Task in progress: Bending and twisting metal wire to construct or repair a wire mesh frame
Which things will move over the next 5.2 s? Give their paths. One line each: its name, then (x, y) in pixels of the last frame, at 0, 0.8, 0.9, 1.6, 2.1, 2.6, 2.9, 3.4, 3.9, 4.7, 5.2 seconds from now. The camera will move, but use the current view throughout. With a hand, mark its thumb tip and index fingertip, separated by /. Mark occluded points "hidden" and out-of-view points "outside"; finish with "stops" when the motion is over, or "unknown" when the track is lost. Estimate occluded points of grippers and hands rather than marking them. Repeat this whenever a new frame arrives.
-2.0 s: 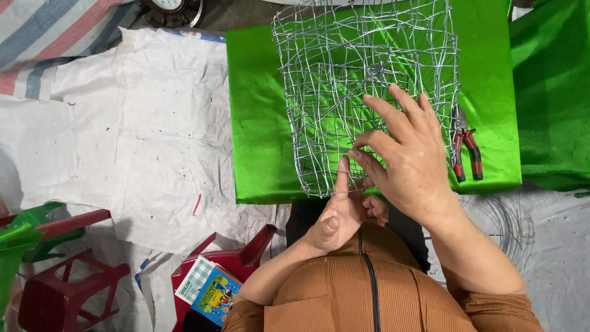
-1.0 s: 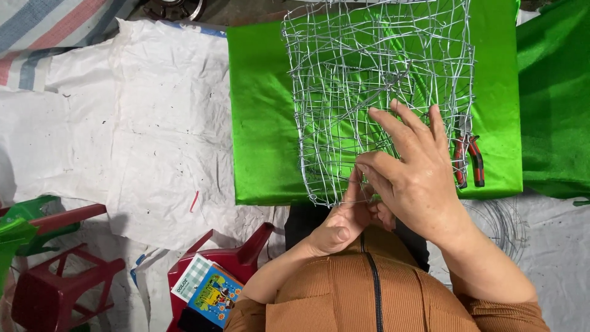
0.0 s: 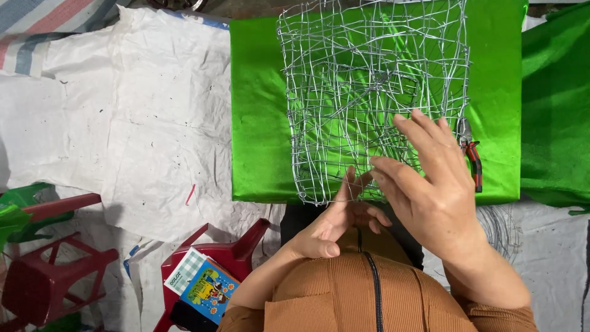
left hand: (338, 251)/(353, 167) (328, 172)/(335, 169) (332, 177)/(333, 185) (325, 176)/(324, 187) (345, 166)/(336, 174) (353, 173)/(352, 161) (348, 170)/(345, 164) (346, 173)/(344, 164) (346, 174)/(347, 165) (352, 175)/(346, 166) (346, 170)/(344, 169)
right hand: (374, 168)/(378, 161) (347, 209)/(361, 200) (348, 206)/(358, 198) (353, 198)/(359, 198) (353, 194)/(361, 199) (353, 196)/(361, 199) (353, 194)/(362, 199) (353, 194)/(363, 199) (354, 194)/(364, 200) (357, 195)/(368, 202) (353, 195)/(364, 199)

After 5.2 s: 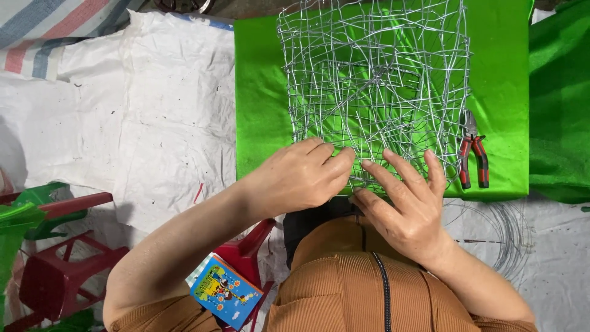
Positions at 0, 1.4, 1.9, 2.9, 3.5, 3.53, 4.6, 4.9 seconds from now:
left hand: (344, 166)/(342, 165) (335, 167)/(347, 173) (333, 173)/(353, 171) (338, 171)/(351, 165) (333, 187)/(344, 171) (331, 189)/(342, 170) (336, 168)/(337, 171) (336, 171)/(340, 168)
right hand: (351, 191)/(362, 195) (358, 174)/(354, 176) (345, 148)/(356, 152) (354, 177)/(351, 158) (336, 184)/(355, 161) (335, 184)/(354, 162) (346, 193)/(358, 192) (348, 197)/(354, 190)

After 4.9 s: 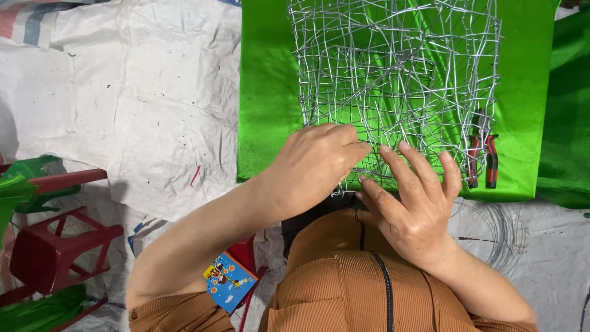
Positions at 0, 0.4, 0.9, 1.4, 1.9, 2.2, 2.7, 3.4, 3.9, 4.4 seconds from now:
left hand: (346, 162)/(351, 159) (338, 157)/(338, 166) (346, 165)/(344, 164) (341, 161)/(347, 160) (348, 159)/(349, 169) (349, 162)/(349, 168) (350, 160)/(349, 162) (349, 157)/(370, 146) (351, 153)/(364, 147) (348, 156)/(359, 145)

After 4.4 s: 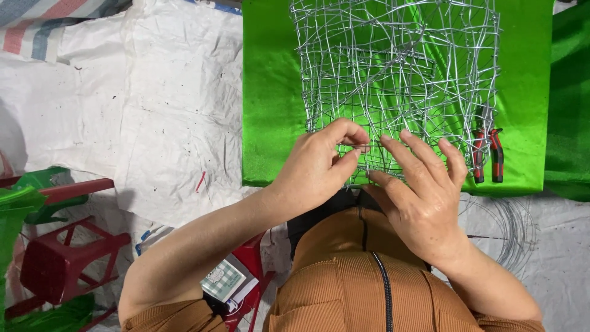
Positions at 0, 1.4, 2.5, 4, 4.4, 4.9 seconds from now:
left hand: (354, 153)/(365, 142) (358, 155)/(360, 148) (354, 154)/(357, 158) (378, 180)/(376, 157) (379, 179)/(382, 162) (374, 184)/(376, 169)
right hand: (364, 176)/(376, 178) (367, 162)/(377, 156) (361, 189)/(380, 181) (375, 185)/(384, 187) (396, 149)/(390, 152) (385, 135)/(387, 145)

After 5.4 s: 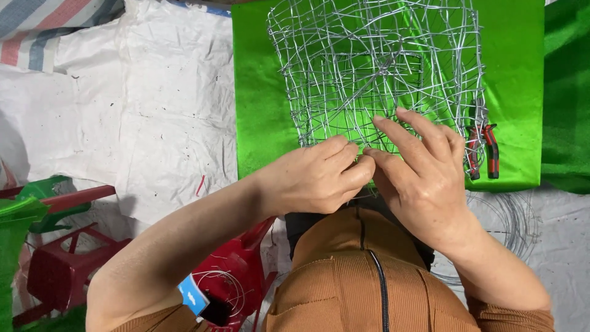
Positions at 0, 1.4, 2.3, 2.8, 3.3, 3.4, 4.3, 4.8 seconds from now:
left hand: (368, 174)/(364, 164) (343, 165)/(345, 154) (342, 162)/(342, 159) (351, 182)/(346, 158) (350, 179)/(344, 157) (351, 178)/(344, 158) (354, 174)/(344, 163) (345, 179)/(336, 156)
right hand: (373, 151)/(373, 155) (354, 182)/(372, 181) (359, 166)/(368, 176) (360, 164)/(364, 172) (362, 190)/(378, 181) (364, 192)/(381, 189) (363, 187)/(381, 200) (364, 187)/(379, 199)

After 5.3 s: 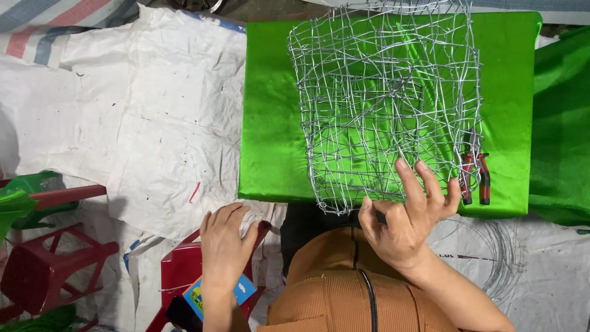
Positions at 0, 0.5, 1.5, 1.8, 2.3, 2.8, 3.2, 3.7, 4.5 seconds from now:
silver wire mesh cage: (389, 105) (383, 106) (384, 103) (386, 102) (385, 100) (386, 101) (385, 106) (377, 109) (388, 104)
left hand: (254, 222)/(248, 208) (345, 193)/(337, 168) (350, 187)/(352, 169) (352, 186)/(347, 169) (353, 184)/(345, 170) (352, 183)/(347, 173) (355, 188)/(346, 170) (276, 135)/(276, 120) (347, 182)/(294, 150)
right hand: (367, 195)/(379, 211) (360, 201)/(377, 212) (371, 207)/(382, 210) (368, 208)/(379, 207) (364, 208)/(380, 207) (363, 204)/(377, 206) (361, 206)/(376, 206) (479, 191)/(492, 158) (557, 99)/(479, 79)

